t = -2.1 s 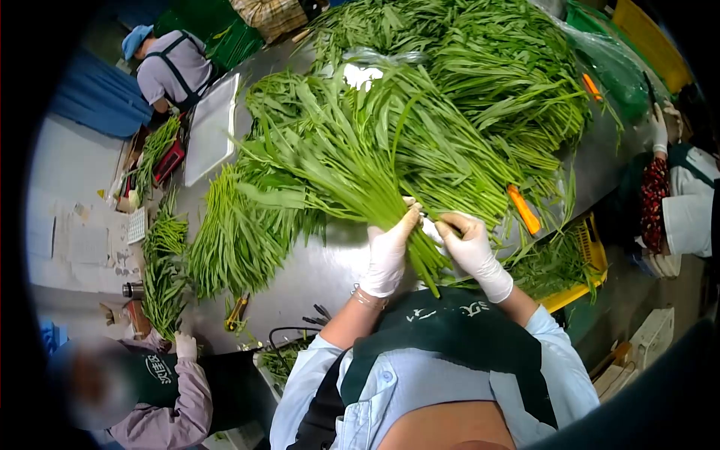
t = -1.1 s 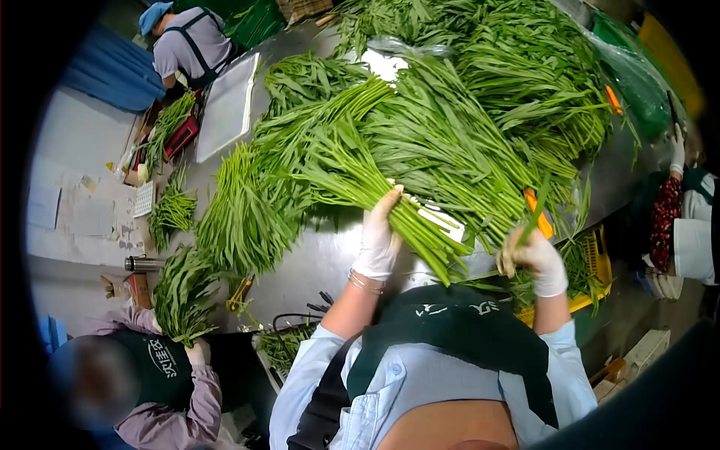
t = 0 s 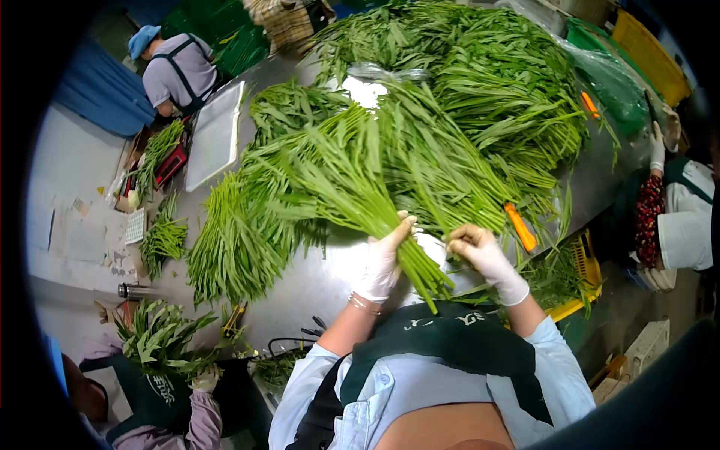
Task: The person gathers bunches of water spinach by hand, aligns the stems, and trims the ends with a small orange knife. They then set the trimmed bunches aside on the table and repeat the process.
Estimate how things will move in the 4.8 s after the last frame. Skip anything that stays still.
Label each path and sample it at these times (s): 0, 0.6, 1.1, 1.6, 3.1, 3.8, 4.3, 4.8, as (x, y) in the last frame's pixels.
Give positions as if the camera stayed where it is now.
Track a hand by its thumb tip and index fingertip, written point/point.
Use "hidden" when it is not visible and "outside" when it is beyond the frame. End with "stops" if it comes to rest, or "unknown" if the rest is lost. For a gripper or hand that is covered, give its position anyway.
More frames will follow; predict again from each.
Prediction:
bunch of water spinach: (358, 200) (340, 206) (359, 220) (351, 220) (342, 218) (343, 211) (356, 203) (336, 222)
left hand: (410, 221)/(404, 214) (390, 220)/(385, 213) (389, 221)/(389, 211) (378, 220)/(379, 215) (386, 230)/(383, 224) (399, 238)/(391, 227) (415, 241)/(410, 230) (368, 224)/(362, 216)
right hand: (449, 243)/(445, 239) (449, 241)/(447, 238) (492, 347)/(476, 340) (649, 183)/(649, 167) (479, 213)/(476, 212) (432, 263)/(433, 258) (409, 255)/(410, 233) (455, 258)/(456, 263)

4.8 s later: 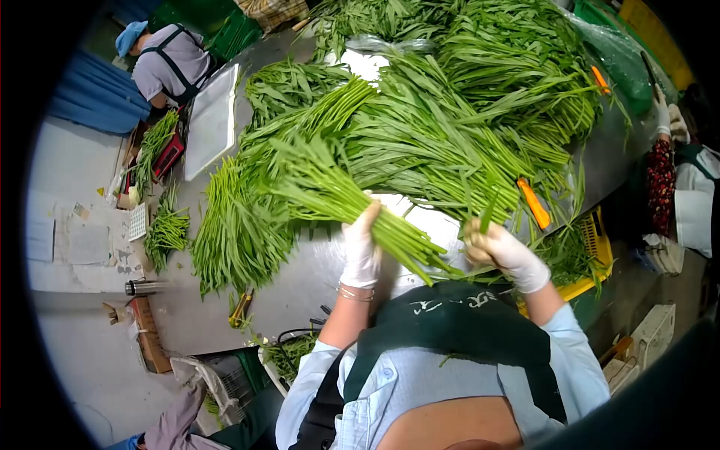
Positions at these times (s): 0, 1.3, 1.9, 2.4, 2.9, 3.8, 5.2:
bunch of water spinach: (340, 202) (359, 179) (358, 176) (339, 192) (328, 201) (354, 194) (330, 176)
left hand: (375, 204)/(368, 194) (415, 208)/(409, 198) (411, 206)/(408, 195) (380, 202)/(377, 193) (391, 203)/(385, 197) (392, 208)/(395, 203) (398, 204)/(389, 195)
right hand: (469, 239)/(471, 244) (454, 225)/(454, 221) (441, 221)/(417, 196) (474, 217)/(470, 220) (442, 235)/(441, 224) (518, 170)/(519, 169) (464, 190)/(454, 197)

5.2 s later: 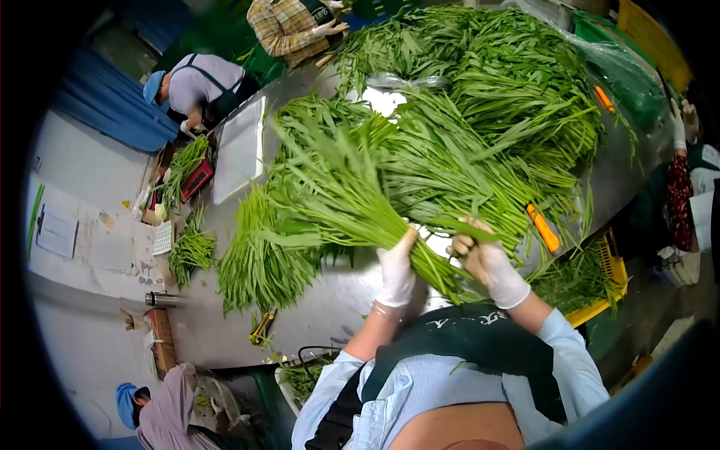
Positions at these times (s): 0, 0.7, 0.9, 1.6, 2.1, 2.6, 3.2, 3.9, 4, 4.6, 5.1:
bunch of water spinach: (354, 205) (384, 204) (373, 205) (399, 203) (403, 198) (410, 203) (385, 198) (386, 204) (386, 205) (389, 187) (378, 222)
left hand: (414, 230)/(407, 222) (443, 240)/(436, 224) (429, 234)/(421, 221) (458, 242)/(451, 228) (457, 243)/(453, 226) (439, 228)/(453, 217) (432, 220)/(430, 212) (447, 239)/(436, 215) (447, 239)/(438, 216) (443, 235)/(435, 215) (435, 282)/(442, 259)
right hand: (473, 216)/(464, 223) (440, 225)/(433, 219) (461, 228)/(450, 236) (440, 238)/(441, 228) (441, 217)/(448, 212) (455, 225)/(456, 218) (580, 243)/(589, 221) (439, 276)/(440, 243) (439, 276)/(440, 243) (426, 278)/(423, 248) (426, 285)/(420, 262)

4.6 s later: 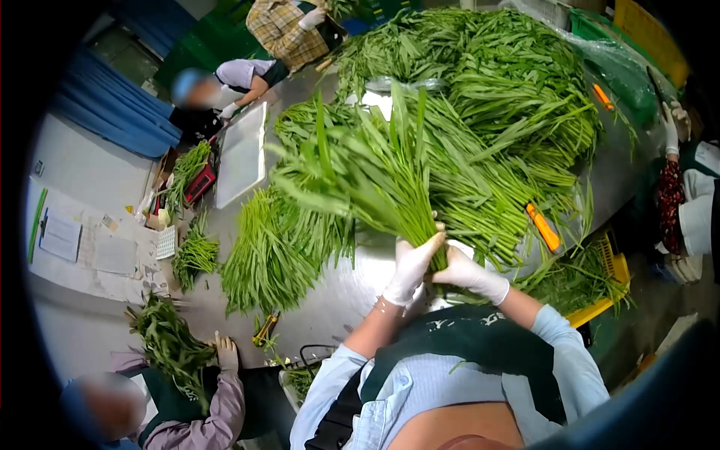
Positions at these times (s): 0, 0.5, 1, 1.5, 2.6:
bunch of water spinach: (388, 189) (377, 223) (368, 229) (364, 231) (361, 244)
left hand: (441, 235)/(434, 215) (435, 282)/(442, 260) (439, 269)/(436, 257) stops

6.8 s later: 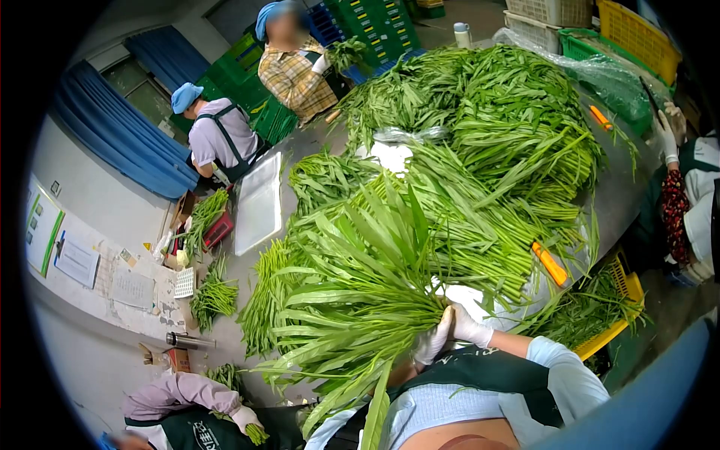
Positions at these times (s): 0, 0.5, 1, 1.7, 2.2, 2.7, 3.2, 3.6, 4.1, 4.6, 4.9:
bunch of water spinach: (377, 292) (376, 291) (374, 283) (379, 280) (377, 280) (378, 280) (377, 279) (378, 278) (379, 280) (387, 256) (394, 269)
right hand: (434, 322)/(430, 304) (432, 321)/(429, 302) (431, 321)/(429, 299) (433, 318)/(430, 301) (436, 318)/(431, 302) (438, 319)/(433, 300) (433, 319)/(430, 301) (434, 319)/(432, 300) (434, 320)/(432, 301) (451, 310)/(457, 270) (469, 305)/(472, 286)

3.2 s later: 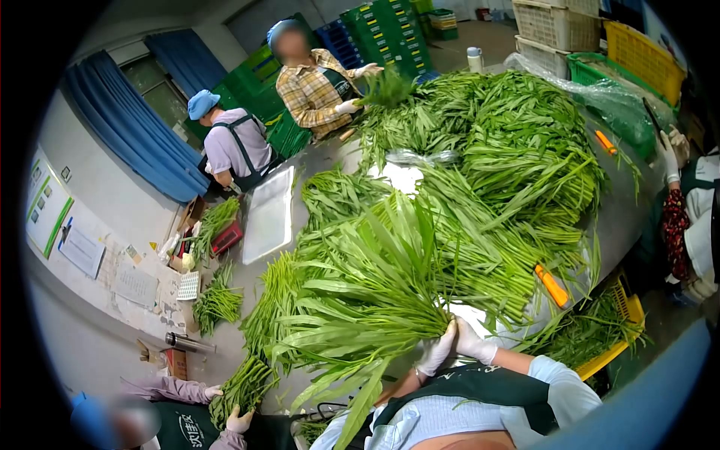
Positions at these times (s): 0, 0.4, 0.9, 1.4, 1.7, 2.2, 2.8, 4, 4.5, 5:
bunch of water spinach: (385, 295) (385, 293) (386, 296) (396, 273) (401, 285) (404, 286) (432, 336) (529, 342) (524, 348) (510, 343)
small orange knife: (551, 285) (551, 285) (551, 285) (551, 285) (551, 285) (551, 285) (545, 284) (577, 356) (574, 340) (580, 346)
left hand: (454, 322)/(452, 315) (454, 322)/(451, 315) (453, 322)/(451, 315) (456, 306)/(455, 297) (461, 331)/(466, 308) (464, 318)/(483, 294) (460, 345)/(464, 337) (557, 341)/(557, 337) (555, 350)/(560, 342) (543, 344)/(544, 333)
right hand: (437, 335)/(435, 318) (438, 335)/(437, 317) (438, 336)/(436, 318) (455, 327)/(462, 290) (472, 323)/(475, 305) (477, 332)/(481, 318) (544, 289)/(550, 274) (572, 356)/(575, 340) (574, 341)/(579, 328) (579, 349)/(586, 333)

